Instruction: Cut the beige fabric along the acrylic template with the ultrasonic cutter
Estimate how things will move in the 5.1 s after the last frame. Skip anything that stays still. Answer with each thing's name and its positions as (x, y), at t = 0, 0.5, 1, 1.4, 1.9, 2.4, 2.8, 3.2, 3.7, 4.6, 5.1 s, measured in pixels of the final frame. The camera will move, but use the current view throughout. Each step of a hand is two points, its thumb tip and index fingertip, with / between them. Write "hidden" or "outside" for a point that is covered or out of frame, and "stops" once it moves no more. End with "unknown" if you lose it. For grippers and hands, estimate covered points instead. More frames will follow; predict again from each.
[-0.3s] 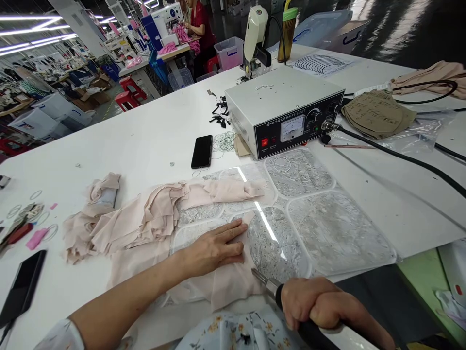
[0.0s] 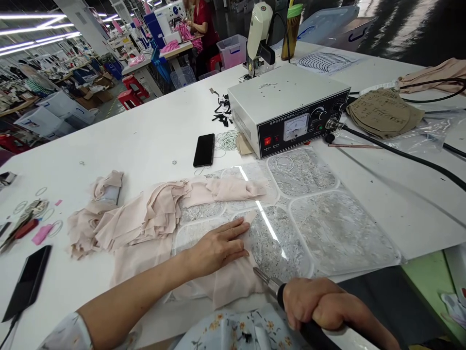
black handheld ultrasonic cutter: (329, 335) (329, 335) (329, 316) (329, 292) (328, 286) (330, 289) (331, 289) (331, 282) (328, 277) (330, 275) (333, 275)
left hand: (246, 255)/(236, 256) (250, 258)/(238, 256) (250, 260)/(237, 256) (250, 261)/(237, 256) (251, 261)/(238, 255) (251, 260)/(239, 253) (250, 260)/(237, 254) (249, 261)/(236, 251) (249, 260)/(241, 245) (248, 259)/(238, 246) (248, 259)/(236, 247)
right hand: (317, 339)/(316, 336) (330, 344)/(330, 335) (318, 319)/(321, 311) (306, 274)/(313, 268) (307, 274)/(312, 264) (305, 270)/(310, 268) (303, 270)/(308, 270) (308, 268)/(311, 262) (304, 265)/(307, 255) stops

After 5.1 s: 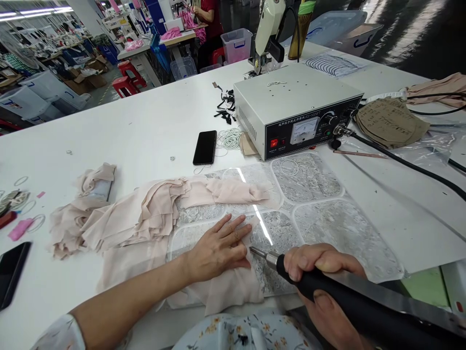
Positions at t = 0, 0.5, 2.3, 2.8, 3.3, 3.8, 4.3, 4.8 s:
black handheld ultrasonic cutter: (352, 298) (353, 297) (352, 277) (360, 286) (355, 285) stops
right hand: (318, 283)/(323, 274) (318, 286)/(323, 274) (308, 260)/(317, 250) (322, 269)/(328, 263) (318, 268)/(324, 263) (313, 265)/(318, 263) (314, 266)/(318, 263) (309, 266)/(316, 262)

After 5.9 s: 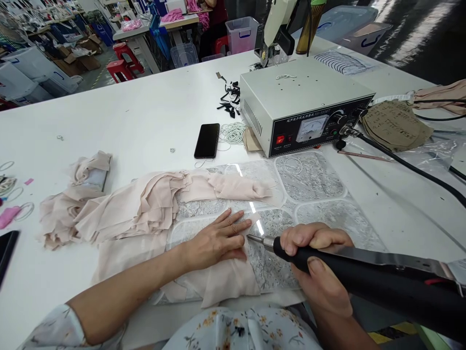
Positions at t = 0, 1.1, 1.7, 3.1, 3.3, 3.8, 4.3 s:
black handheld ultrasonic cutter: (366, 275) (364, 274) (365, 281) (384, 337) stops
beige fabric piece: (226, 275) (226, 275) (227, 276) (228, 266) (221, 272) (159, 283) (142, 267)
left hand: (244, 259)/(239, 247) (244, 259)/(239, 247) (244, 260)/(238, 249) (212, 260)/(211, 263) (212, 269)/(210, 271) (138, 268)/(146, 260) (115, 297)/(125, 286)
right hand: (309, 253)/(319, 254) (314, 258)/(320, 256) (317, 266)/(322, 263) unknown

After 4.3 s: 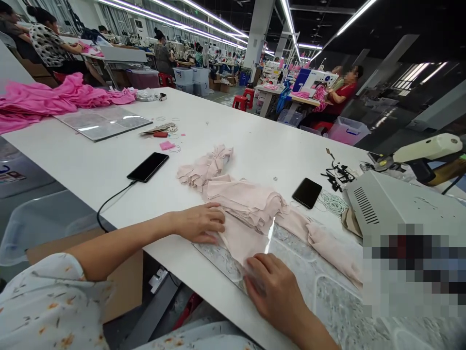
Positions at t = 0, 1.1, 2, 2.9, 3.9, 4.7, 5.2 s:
beige fabric piece: (244, 238) (246, 199) stops
beige fabric piece: (328, 245) (328, 245) (334, 232) (304, 275) (291, 278) stops
left hand: (218, 241)/(220, 239) (272, 198)/(274, 199) (314, 226)/(315, 220) (274, 275)/(275, 285) (327, 311)/(345, 318) stops
right hand: (254, 273)/(247, 266) (330, 225)/(331, 223) (356, 248)/(365, 243) (353, 312)/(333, 288) outside outside outside

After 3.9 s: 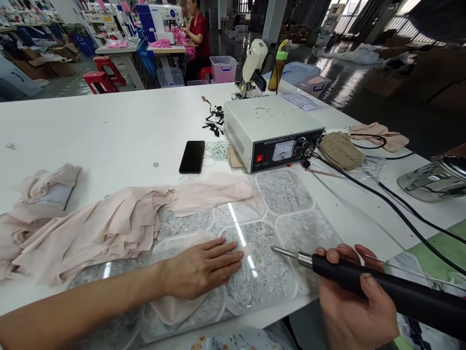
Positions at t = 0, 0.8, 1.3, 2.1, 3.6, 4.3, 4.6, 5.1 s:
black handheld ultrasonic cutter: (386, 291) (352, 260) (348, 258) (345, 257) (338, 266) (315, 262) (318, 266) (319, 280)
right hand: (364, 271)/(360, 252) (342, 258)/(338, 243) (338, 258)/(333, 244) (333, 256)/(331, 250) (320, 257)/(322, 251) (301, 256)/(303, 256) (308, 259)/(309, 256) (307, 270)/(310, 272)

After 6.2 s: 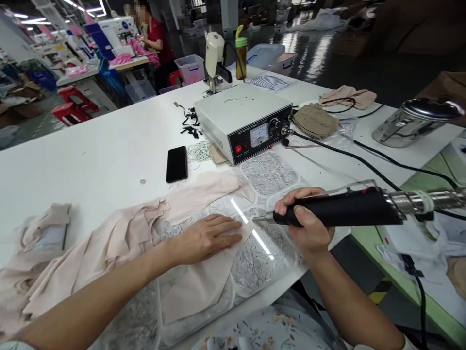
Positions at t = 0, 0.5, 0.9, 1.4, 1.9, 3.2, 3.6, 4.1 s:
black handheld ultrasonic cutter: (339, 209) (336, 210) (339, 208) (337, 206) (335, 206) (324, 231) (322, 231) (314, 235)
beige fabric piece: (205, 275) (205, 271) (208, 270) (209, 266) (203, 269) (205, 272) stops
left hand: (232, 246)/(241, 240) (231, 246)/(242, 241) (231, 247)/(237, 243) (231, 248)/(231, 241) (230, 249)/(233, 245) (229, 253)/(235, 252) stops
right hand: (295, 205)/(297, 199) (292, 206)/(296, 200) (296, 204)/(300, 197) (295, 201)/(298, 196) (296, 203)/(299, 196) (294, 228)/(293, 218) (289, 227)/(291, 220) (285, 234)/(285, 225)

